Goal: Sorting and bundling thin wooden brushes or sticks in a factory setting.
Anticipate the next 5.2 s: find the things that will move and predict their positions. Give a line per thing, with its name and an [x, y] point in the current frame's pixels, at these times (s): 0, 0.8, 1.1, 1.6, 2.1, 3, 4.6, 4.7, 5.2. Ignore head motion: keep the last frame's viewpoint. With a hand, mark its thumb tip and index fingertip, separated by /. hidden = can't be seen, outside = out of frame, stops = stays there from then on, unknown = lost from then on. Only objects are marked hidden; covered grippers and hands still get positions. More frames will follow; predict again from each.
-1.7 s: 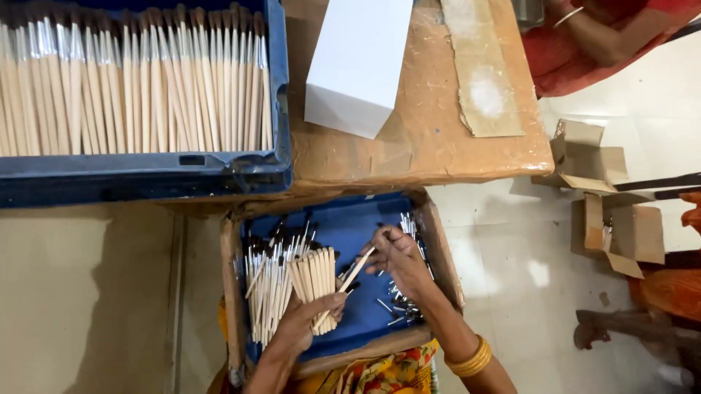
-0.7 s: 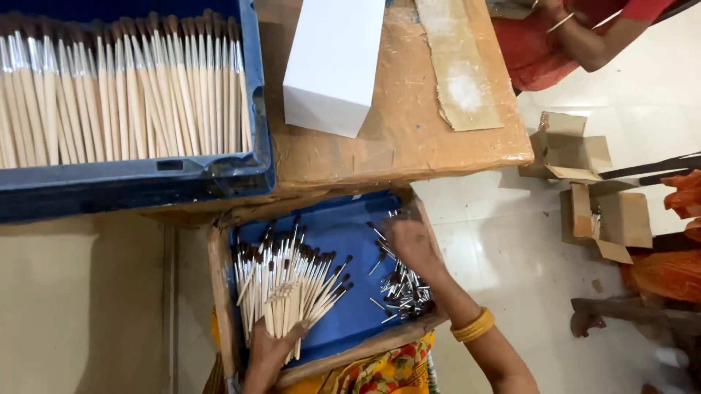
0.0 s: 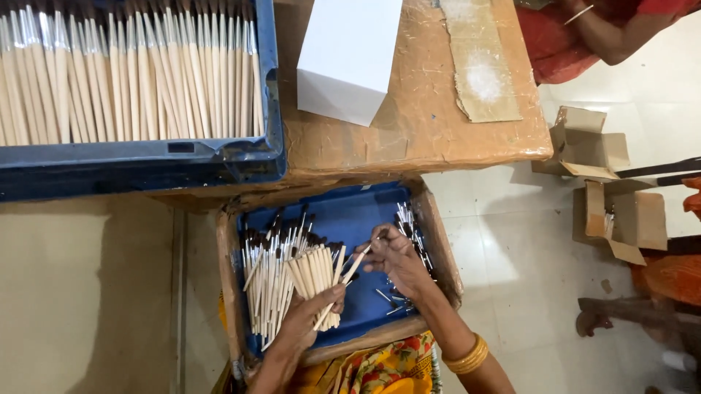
bundle of wooden handles: [317, 281] [313, 294] [309, 293] [306, 291] [315, 281] [306, 289] [306, 304] [301, 305] [303, 288]
thin wooden paintbrush: hidden hidden [369, 289] [369, 289] [369, 289] [344, 305] hidden hidden hidden
left hand: [340, 288]/[337, 282] [329, 303]/[322, 286] [329, 303]/[322, 294] [323, 304]/[316, 289] [336, 290]/[338, 283] [317, 296]/[315, 282] [318, 312]/[312, 296] [316, 314]/[310, 299] [320, 297]/[316, 287]
right hand: [376, 240]/[374, 238] [392, 223]/[405, 218] [397, 218]/[404, 205] [394, 217]/[396, 212] [385, 234]/[380, 238] [340, 311]/[346, 298] [385, 206]/[395, 198] [392, 201]/[396, 194] [380, 210]/[381, 204]

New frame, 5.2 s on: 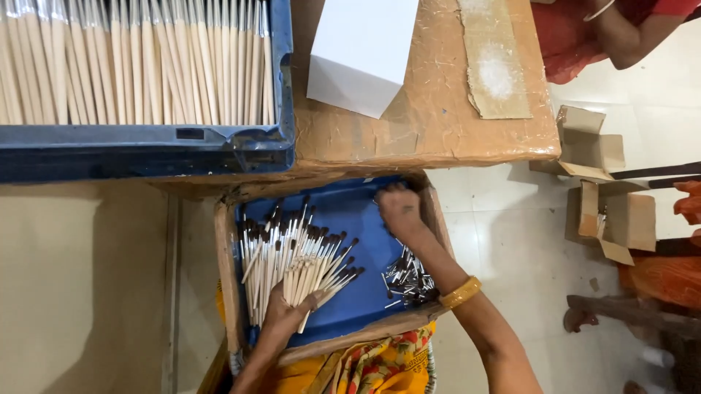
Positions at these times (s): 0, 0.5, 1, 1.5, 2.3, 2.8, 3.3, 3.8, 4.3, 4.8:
bundle of wooden handles: [301, 283] [308, 279] [333, 293] [292, 286] [323, 287] [291, 289] [311, 284] [300, 298] [311, 286] [327, 302]
brush head with metal ferrule: hidden hidden hidden [362, 224] [354, 256] hidden hidden hidden hidden hidden
left hand: [319, 293]/[314, 282] [329, 284]/[331, 276] [334, 295]/[331, 279] [317, 291]/[314, 280] [334, 293]/[328, 276] [311, 298]/[307, 291] [338, 289]/[334, 279] [311, 306]/[306, 292] [332, 288]/[333, 280] [320, 304]/[320, 288]
right hand: [381, 206]/[382, 200] [369, 230]/[365, 232] [357, 249]/[355, 253] [365, 224]/[363, 221] [352, 254]/[352, 258] [382, 202]/[383, 194] [360, 248]/[360, 253] [395, 219]/[391, 211] [360, 253]/[358, 248] [353, 261]/[352, 258]

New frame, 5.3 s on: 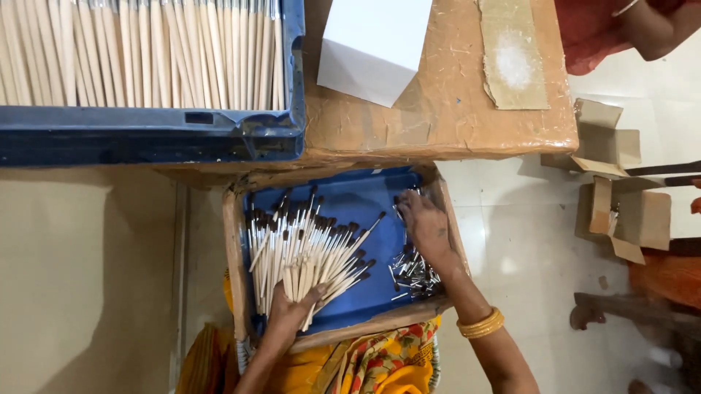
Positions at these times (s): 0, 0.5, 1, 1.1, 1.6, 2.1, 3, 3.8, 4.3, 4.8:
bundle of wooden handles: [301, 283] [327, 272] [329, 272] [329, 273] [337, 284] [308, 282] [344, 294] [312, 277] [338, 288] [282, 293]
wooden brush handle: hidden hidden hidden hidden hidden hidden hidden [340, 278] [353, 267] hidden
left hand: [321, 287]/[307, 274] [349, 274]/[350, 269] [350, 275]/[352, 270] [349, 275]/[351, 271] [352, 288]/[348, 277] [319, 291]/[297, 271] [337, 300]/[338, 278] [336, 282]/[338, 273] [346, 291]/[343, 275] [301, 294]/[298, 290]
right hand: [401, 207]/[403, 200] [387, 230]/[381, 232] [388, 231]/[386, 236] [387, 233]/[386, 237] [371, 246]/[371, 248] [398, 211]/[395, 202] [361, 257]/[360, 251] [376, 239]/[372, 241] [367, 249]/[367, 253] [387, 213]/[386, 205]

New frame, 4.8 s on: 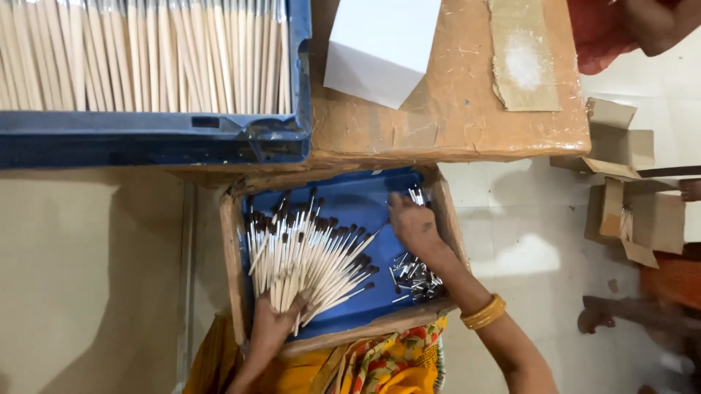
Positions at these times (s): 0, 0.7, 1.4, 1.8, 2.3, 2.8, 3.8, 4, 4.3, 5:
bundle of wooden handles: [288, 292] [323, 275] [291, 289] [317, 274] [332, 272] [340, 286] [324, 271] [322, 288] [297, 290] [338, 287]
wooden brush handle: hidden hidden hidden [341, 269] [351, 275] [358, 261] hidden hidden hidden hidden
left hand: [307, 294]/[304, 290] [345, 285]/[340, 273] [309, 292]/[305, 284] [341, 275]/[339, 265] [353, 271]/[358, 263] [335, 293]/[335, 273] [348, 279]/[346, 271] [329, 292]/[328, 276] [313, 294]/[313, 289] [339, 291]/[342, 271]
right hand: [393, 214]/[393, 206] [366, 250]/[364, 254] [406, 204]/[403, 194] [408, 206]/[412, 203] [391, 230]/[386, 233] [375, 234]/[371, 237] [369, 246]/[367, 249] [374, 235]/[375, 237] [393, 202]/[398, 200] [367, 244]/[364, 247]

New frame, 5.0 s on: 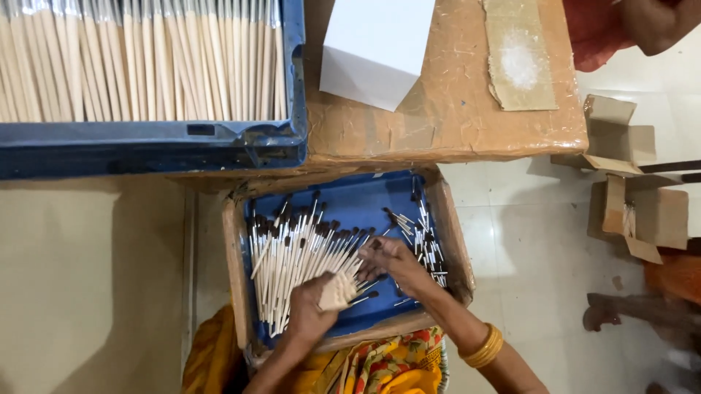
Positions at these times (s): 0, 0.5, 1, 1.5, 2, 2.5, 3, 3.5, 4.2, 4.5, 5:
bundle of wooden handles: [337, 291] [300, 288] [322, 280] [302, 298] [309, 283] [334, 296] [301, 290] [318, 281] [297, 290] [313, 283] [336, 295]
wooden brush handle: hidden hidden hidden hidden [336, 283] [349, 276] hidden hidden hidden hidden hidden
left hand: [339, 295]/[341, 275] [319, 291]/[302, 275] [347, 280]/[347, 276] [315, 304]/[314, 291] [331, 282]/[336, 275] [332, 303]/[333, 287] [319, 292]/[321, 287] [343, 285]/[343, 278] [311, 294]/[314, 294] [334, 282]/[339, 276] [328, 302]/[337, 279]
right hand: [365, 247]/[363, 251] [403, 187]/[407, 177] [370, 245]/[370, 248] [407, 222]/[402, 214] [375, 238]/[372, 238] [363, 256]/[361, 259] [382, 224]/[382, 218] [366, 255]/[368, 249] [393, 222]/[393, 216] [370, 246]/[368, 242] [359, 259]/[354, 254]

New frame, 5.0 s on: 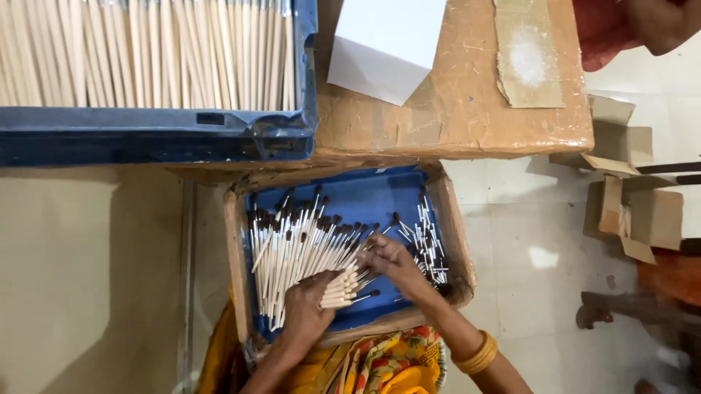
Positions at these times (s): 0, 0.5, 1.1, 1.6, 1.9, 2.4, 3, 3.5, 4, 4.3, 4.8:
bundle of wooden handles: [338, 288] [308, 280] [324, 276] [326, 277] [353, 284] [325, 281] [343, 288] [316, 279] [327, 278] [329, 277] [334, 288]
left hand: [330, 295]/[339, 272] [321, 286]/[295, 264] [347, 280]/[350, 276] [323, 278]/[327, 266] [341, 297]/[342, 273] [346, 284]/[349, 281] [346, 290]/[346, 285] [329, 282]/[329, 278] [353, 274]/[356, 267] [351, 277]/[355, 272] [331, 292]/[334, 275]
right hand: [363, 252]/[358, 247] [397, 217]/[398, 208] [378, 244]/[377, 245] [395, 247]/[382, 236] [396, 250]/[390, 238] [386, 238]/[381, 241] [375, 253]/[373, 257] [402, 219]/[399, 210] [378, 249]/[378, 248] [372, 250]/[374, 252] [378, 246]/[380, 245]

